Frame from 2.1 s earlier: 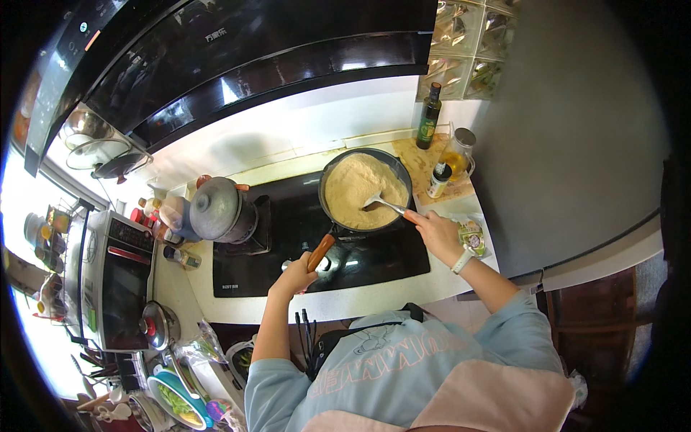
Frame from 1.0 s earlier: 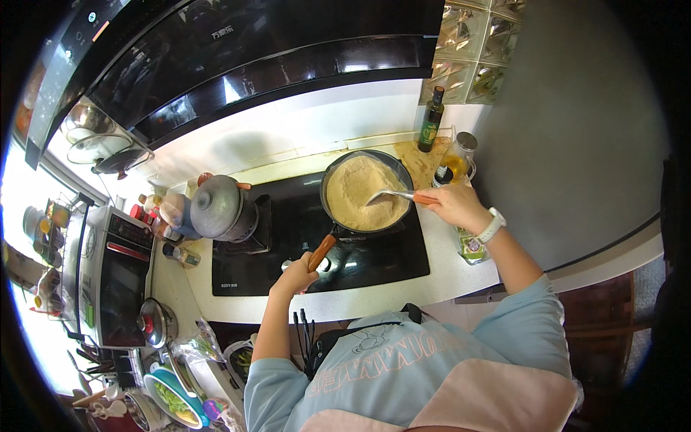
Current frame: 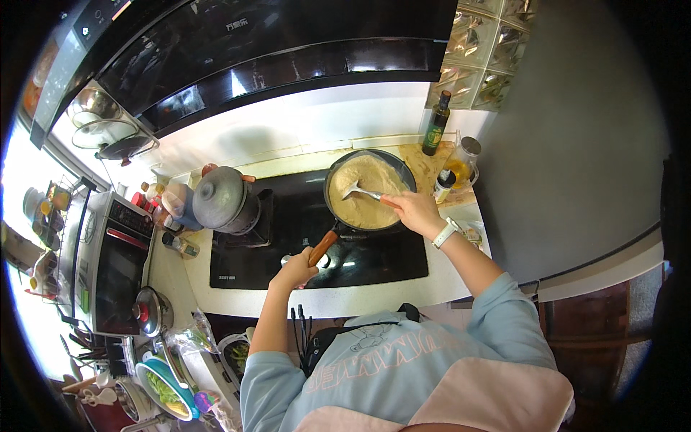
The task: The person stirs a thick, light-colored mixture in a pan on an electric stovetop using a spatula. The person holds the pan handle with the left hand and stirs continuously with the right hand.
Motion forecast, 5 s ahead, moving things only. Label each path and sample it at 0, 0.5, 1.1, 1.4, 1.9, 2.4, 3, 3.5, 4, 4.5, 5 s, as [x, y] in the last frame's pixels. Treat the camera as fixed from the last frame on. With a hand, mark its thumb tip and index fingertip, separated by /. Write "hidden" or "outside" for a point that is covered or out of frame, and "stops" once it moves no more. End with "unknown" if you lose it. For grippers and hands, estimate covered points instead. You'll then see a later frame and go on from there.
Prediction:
metal spatula with wooden handle: [371, 194] [405, 194] [387, 205] [375, 197] [414, 192] [398, 215] [366, 189] [405, 194] [397, 212] [387, 185] [408, 196]
right hand: [397, 207]/[383, 198] [435, 200]/[424, 193] [407, 215]/[400, 206] [398, 208]/[389, 199] [444, 196]/[432, 194] [421, 240]/[412, 223] [390, 208]/[379, 198] [433, 202]/[419, 196] [419, 235]/[412, 220] [403, 208]/[399, 192] [442, 210]/[429, 200]

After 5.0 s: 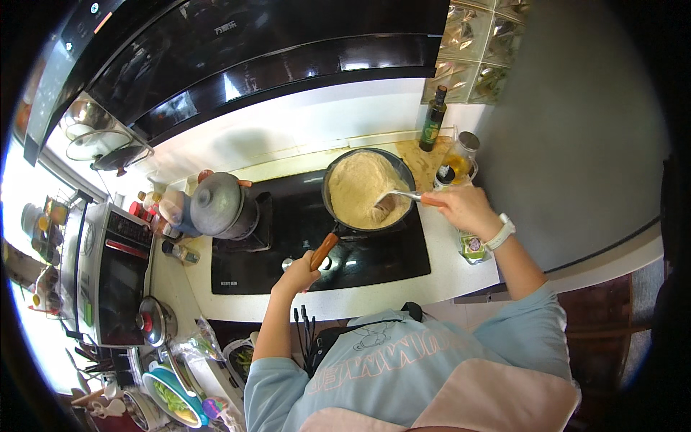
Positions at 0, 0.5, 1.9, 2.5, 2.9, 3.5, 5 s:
metal spatula with wooden handle: [408, 194] [401, 205] [403, 216] [383, 182] [390, 202] [383, 165] [392, 182]
right hand: [443, 208]/[429, 198] [428, 219]/[417, 209] [426, 231]/[417, 222] [402, 207]/[397, 191] [410, 216]/[403, 205] [401, 170]/[403, 171] [431, 182]/[415, 180]

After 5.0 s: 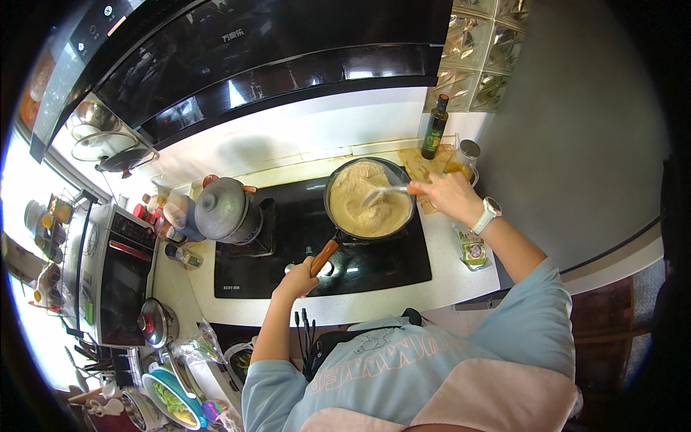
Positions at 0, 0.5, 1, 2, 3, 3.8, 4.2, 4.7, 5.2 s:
metal spatula with wooden handle: [394, 189] [377, 190] [406, 214] [364, 198] [389, 200] [402, 200] [403, 211] [380, 172] [409, 188]
right hand: [432, 190]/[417, 187] [404, 198]/[393, 193] [442, 209]/[429, 211] [395, 200]/[379, 197] [421, 216]/[408, 205] [438, 204]/[423, 200] [433, 216]/[419, 212] [411, 177]/[396, 170] [422, 183]/[435, 185]

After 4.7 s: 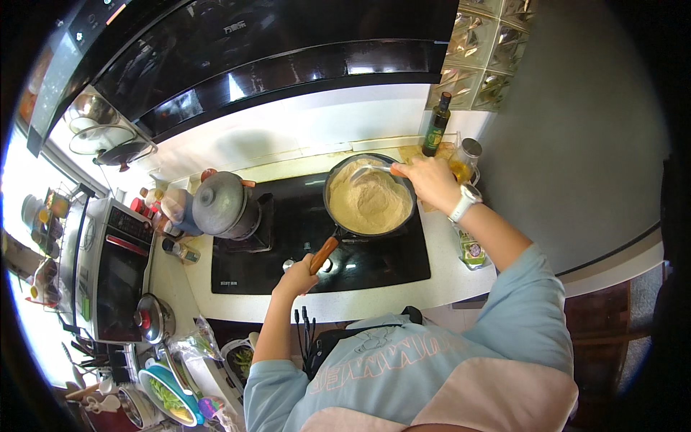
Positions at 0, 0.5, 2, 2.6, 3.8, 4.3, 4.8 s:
metal spatula with wooden handle: [381, 168] [409, 185] [385, 165] [419, 189] [394, 184] [407, 182] [411, 208]
right hand: [412, 174]/[397, 167] [423, 181]/[436, 183] [410, 173]/[402, 166] [426, 175]/[428, 181] [433, 180]/[413, 178] [422, 179]/[432, 171] [423, 202]/[431, 206]

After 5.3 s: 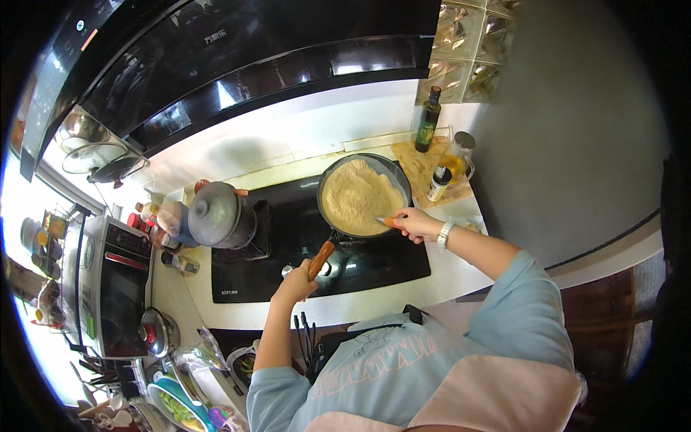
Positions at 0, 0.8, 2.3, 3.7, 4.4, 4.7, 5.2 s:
metal spatula with wooden handle: [387, 221] [385, 211] [397, 210] [397, 193] [381, 193] [381, 169] [377, 193]
right hand: [393, 220]/[392, 220] [408, 217]/[400, 223] [410, 202]/[414, 207] [431, 194]/[416, 194] [412, 205]/[396, 197] [412, 187]/[393, 177] [410, 188]/[391, 190]

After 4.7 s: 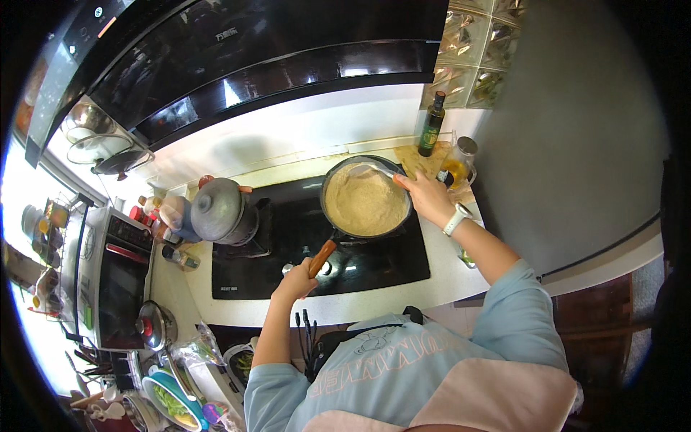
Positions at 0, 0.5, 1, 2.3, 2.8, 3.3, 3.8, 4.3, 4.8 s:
metal spatula with wooden handle: [384, 171] [380, 194] [388, 172] [387, 188] [393, 174] [410, 203] [387, 219] [387, 201] [391, 193]
right hand: [414, 189]/[396, 178] [413, 190]/[394, 191] [404, 178]/[408, 176] [418, 183]/[405, 182] [405, 173]/[412, 172] [425, 198]/[431, 200] [397, 218]/[396, 216] [408, 212]/[403, 201] [430, 196]/[410, 194]

